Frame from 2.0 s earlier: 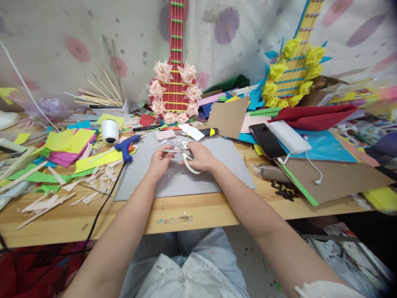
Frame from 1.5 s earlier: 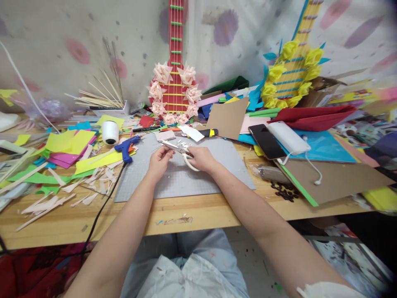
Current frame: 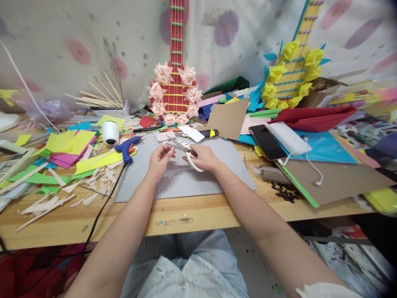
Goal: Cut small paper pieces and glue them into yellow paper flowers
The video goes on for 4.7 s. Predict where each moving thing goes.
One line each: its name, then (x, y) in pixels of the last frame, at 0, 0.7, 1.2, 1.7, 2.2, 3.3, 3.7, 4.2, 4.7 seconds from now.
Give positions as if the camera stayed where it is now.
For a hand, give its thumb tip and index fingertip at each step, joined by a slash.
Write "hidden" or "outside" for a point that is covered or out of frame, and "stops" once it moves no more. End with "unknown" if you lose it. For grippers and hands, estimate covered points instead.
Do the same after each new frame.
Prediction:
white-handled scissors: (187, 152) (186, 152) (215, 137) (210, 136) (209, 137) (188, 149) (182, 152) stops
small white paper piece: (173, 149) (173, 148) (172, 149) (185, 147) (187, 146) hidden hidden hidden hidden
small white paper piece: hidden hidden hidden hidden hidden (170, 144) (170, 151) (172, 153) (173, 149)
left hand: (174, 150)/(173, 150) (175, 151)/(172, 149) (173, 152)/(174, 149) (183, 149)/(183, 148) (182, 147)/(184, 145) (170, 145)/(169, 144) (176, 152)/(174, 149) stops
right hand: (183, 158)/(190, 156) (184, 156)/(192, 158) (209, 136)/(210, 142) (206, 138)/(208, 141) (206, 138)/(207, 142) (182, 156)/(189, 149) (178, 162)/(185, 152) (177, 164)/(184, 155) (180, 156)/(186, 158)

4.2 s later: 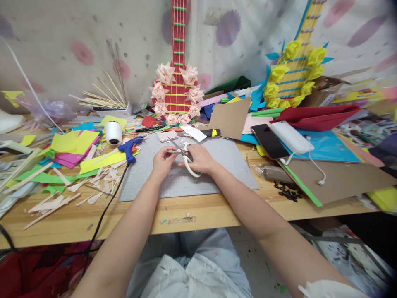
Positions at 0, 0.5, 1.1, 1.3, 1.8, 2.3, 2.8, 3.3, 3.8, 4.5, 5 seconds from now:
white-handled scissors: (184, 153) (183, 152) (186, 154) (186, 154) (188, 152) (187, 154) (187, 154) (200, 143) (189, 154) stops
right hand: (179, 163)/(186, 155) (182, 156)/(188, 158) (180, 165)/(187, 156) (180, 164)/(187, 157) (183, 157)/(190, 158) (183, 164)/(189, 158) (184, 160)/(193, 160) (195, 148)/(202, 151) (185, 163)/(192, 157) (184, 159)/(193, 160) (184, 163)/(190, 156)

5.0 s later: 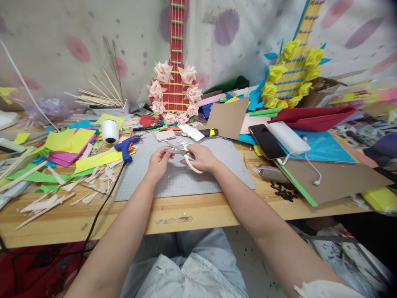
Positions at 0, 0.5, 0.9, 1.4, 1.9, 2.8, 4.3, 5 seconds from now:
white-handled scissors: (185, 153) (185, 153) (189, 148) (207, 138) (202, 141) (202, 141) (186, 152) (185, 152)
small white paper piece: (171, 151) (171, 150) (172, 149) (175, 150) (175, 151) (186, 148) hidden hidden
left hand: (173, 150)/(172, 150) (172, 150)/(172, 152) (172, 149)/(174, 150) (174, 154)/(178, 151) (179, 153)/(175, 150) (180, 149)/(183, 141) (177, 152)/(176, 150) (176, 151)/(174, 150)
right hand: (181, 163)/(187, 156) (181, 160)/(189, 157) (186, 152)/(194, 155) (202, 140)/(205, 145) (198, 143)/(202, 146) (198, 142)/(201, 146) (181, 160)/(187, 154) (180, 159)/(186, 154)

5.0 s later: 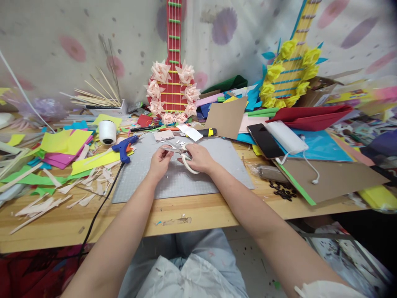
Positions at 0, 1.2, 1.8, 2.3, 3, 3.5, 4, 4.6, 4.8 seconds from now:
white-handled scissors: (183, 152) (184, 152) (189, 146) (205, 139) (204, 138) (200, 140) (194, 142) (185, 151) (184, 152)
small white paper piece: (171, 151) (171, 151) (171, 148) (175, 148) (180, 143) (180, 143) hidden hidden hidden
small white paper piece: hidden hidden hidden hidden hidden (162, 141) (167, 140) (172, 147) (173, 149)
left hand: (174, 151)/(172, 150) (173, 150)/(172, 154) (172, 148)/(175, 150) (174, 150)/(175, 140) (176, 143)/(180, 136) (161, 143)/(160, 140) (166, 142)/(166, 143) (174, 150)/(173, 146) (174, 150)/(173, 147)
right hand: (178, 160)/(185, 154) (180, 159)/(188, 155) (186, 149)/(193, 153) (201, 139)/(203, 143) (200, 139)/(202, 142) (197, 143)/(200, 144) (190, 147)/(196, 148) (178, 160)/(186, 155) (177, 161)/(185, 155)

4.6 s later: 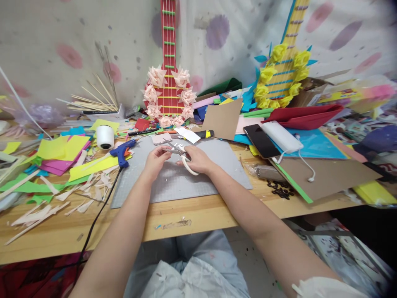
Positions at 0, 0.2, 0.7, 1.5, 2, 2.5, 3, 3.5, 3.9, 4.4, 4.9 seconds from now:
white-handled scissors: (183, 153) (182, 154) (181, 155) (198, 142) (183, 155) (182, 155) (180, 154) (180, 155) (180, 156) (180, 155) (182, 152)
right hand: (177, 163)/(184, 157) (176, 164)/(183, 158) (175, 163)/(183, 159) (193, 145)/(198, 149) (178, 163)/(184, 156) (176, 163)/(183, 156) (175, 165)/(182, 155) (174, 165)/(181, 155) (174, 165)/(181, 155) (178, 162)/(182, 157) (182, 157)/(186, 157)

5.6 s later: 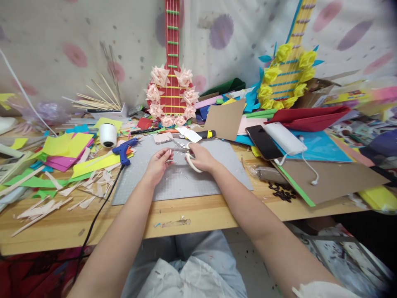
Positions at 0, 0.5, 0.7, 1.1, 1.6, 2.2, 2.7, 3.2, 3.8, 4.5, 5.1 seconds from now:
white-handled scissors: (187, 152) (183, 154) (182, 155) (182, 154) (187, 150) (201, 140) stops
small white paper piece: (171, 151) (172, 155) (171, 155) (171, 153) (173, 151) (165, 155) (162, 155) (174, 157) (186, 159) (185, 153) (183, 148)
left hand: (172, 152)/(172, 151) (175, 154)/(175, 153) (174, 154)/(174, 153) (174, 154)/(173, 153) (172, 152)/(174, 152) (166, 149)/(167, 151) (161, 149)/(169, 149) (177, 138)/(181, 142) (182, 153)/(182, 152) (177, 149)/(176, 151) (183, 151)/(182, 152)
right hand: (187, 157)/(188, 154) (179, 162)/(184, 152) (177, 162)/(183, 153) (178, 159)/(184, 154) (184, 151)/(190, 153) (198, 142)/(203, 146) stops

